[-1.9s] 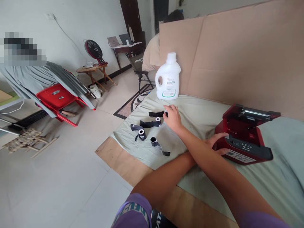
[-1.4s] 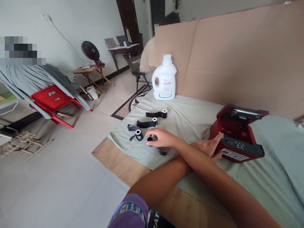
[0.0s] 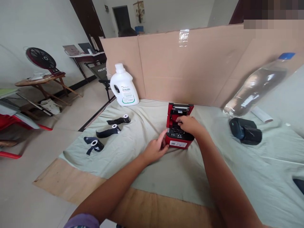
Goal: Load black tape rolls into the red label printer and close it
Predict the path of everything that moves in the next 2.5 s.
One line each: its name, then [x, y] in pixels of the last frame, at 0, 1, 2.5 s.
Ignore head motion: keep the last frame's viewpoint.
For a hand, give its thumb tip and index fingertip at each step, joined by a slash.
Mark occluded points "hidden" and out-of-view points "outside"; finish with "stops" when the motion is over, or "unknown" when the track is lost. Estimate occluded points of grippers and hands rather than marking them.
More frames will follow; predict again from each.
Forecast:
left hand: [167, 147]/[167, 130] [180, 128]/[180, 129] [170, 128]/[170, 114]
right hand: [181, 124]/[176, 123] [191, 128]/[190, 117] [189, 130]/[189, 118]

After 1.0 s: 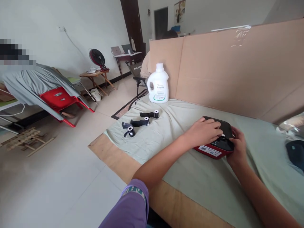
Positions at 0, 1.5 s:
left hand: [218, 135]/[217, 137] [204, 132]/[204, 119]

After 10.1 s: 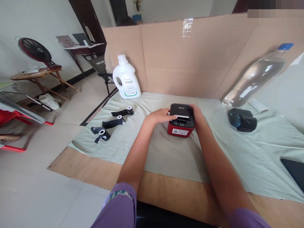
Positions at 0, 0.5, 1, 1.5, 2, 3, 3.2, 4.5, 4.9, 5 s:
red label printer with black lid: [181, 120] [182, 121] [184, 120] [156, 97] [138, 98] [135, 101] stops
black tape roll with white core: [129, 111] [129, 111] [129, 111] [129, 111] [129, 111] [131, 112] [131, 111] [139, 122] stops
small black portable printer: [242, 120] [242, 120] [242, 120] [242, 120] [242, 120] [242, 120] [242, 120] [241, 121] [194, 125] [186, 127]
left hand: [178, 117]/[174, 115] [176, 115]/[172, 117] [174, 115]/[175, 115] [144, 97]/[148, 98] [129, 94]/[129, 97] [132, 111]/[130, 109] [132, 112]/[131, 109] [164, 141]/[167, 132] [167, 151]/[169, 140] [168, 156]/[171, 143]

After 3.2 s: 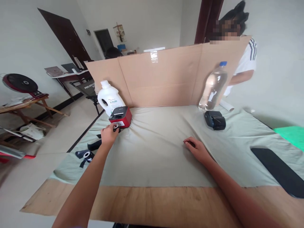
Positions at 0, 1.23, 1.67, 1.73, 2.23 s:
black tape roll with white core: [117, 128] [124, 137] stops
small black portable printer: [215, 120] [213, 121] [173, 131] [167, 135] [163, 140]
left hand: [118, 129]/[117, 126] [150, 152]/[152, 143] [153, 162]/[155, 150] [155, 166]/[156, 153] [157, 176]/[159, 159]
right hand: [186, 143]/[184, 144] [206, 122]/[225, 113] [169, 136]/[183, 122] [164, 138]/[177, 123] [158, 146]/[170, 131]

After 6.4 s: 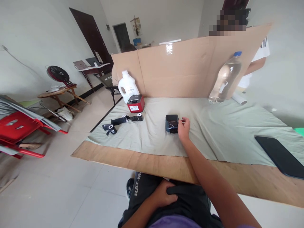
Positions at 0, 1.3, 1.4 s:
left hand: [176, 199]/[175, 199] [164, 148]/[165, 149] [162, 133]/[162, 133]

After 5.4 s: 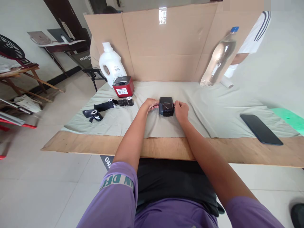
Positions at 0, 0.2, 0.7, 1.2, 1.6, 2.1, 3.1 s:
left hand: [163, 103]/[159, 104] [162, 104]/[159, 104] [158, 103]/[159, 101] [155, 99]/[157, 95] [159, 105]/[158, 101] [161, 103]/[159, 104] [160, 103]/[159, 104]

